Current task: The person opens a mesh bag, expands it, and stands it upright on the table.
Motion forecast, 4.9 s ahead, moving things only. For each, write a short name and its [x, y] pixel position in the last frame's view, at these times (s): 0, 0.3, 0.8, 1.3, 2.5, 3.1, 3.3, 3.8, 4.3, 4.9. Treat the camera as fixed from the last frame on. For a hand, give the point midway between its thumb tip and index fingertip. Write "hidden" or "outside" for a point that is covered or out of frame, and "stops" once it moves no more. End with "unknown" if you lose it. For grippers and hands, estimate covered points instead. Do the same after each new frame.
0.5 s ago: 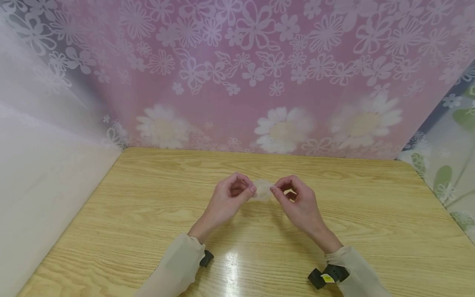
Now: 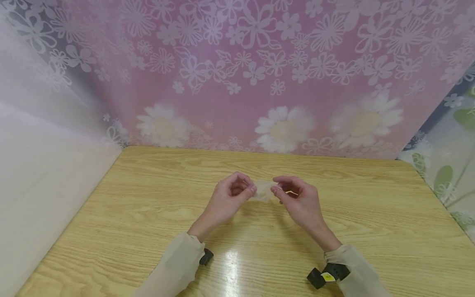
left hand: [260, 188] [260, 188] [261, 188] [260, 188] [263, 192] [260, 192] [258, 189] [259, 187] [258, 186] [249, 185]

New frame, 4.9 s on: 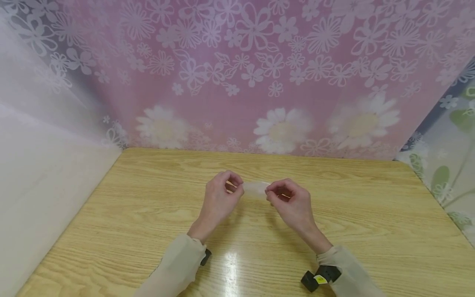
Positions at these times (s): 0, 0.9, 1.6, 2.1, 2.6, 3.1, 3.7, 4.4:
left hand: [248, 186] [253, 189] [254, 184] [250, 185] [251, 184] [256, 187] [257, 190] [256, 184]

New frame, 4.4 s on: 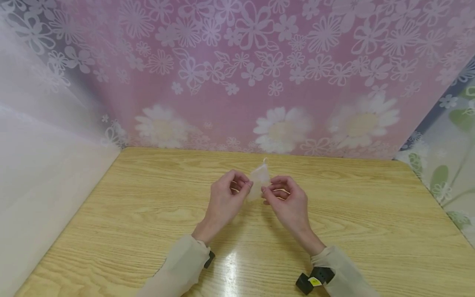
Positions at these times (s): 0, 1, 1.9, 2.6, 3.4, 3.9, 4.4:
small white mesh drawstring bag: [258, 181] [258, 181] [260, 181] [256, 176] [259, 173] stops
left hand: [255, 183] [254, 183] [251, 180] [254, 185] [256, 182] [251, 178] [250, 175]

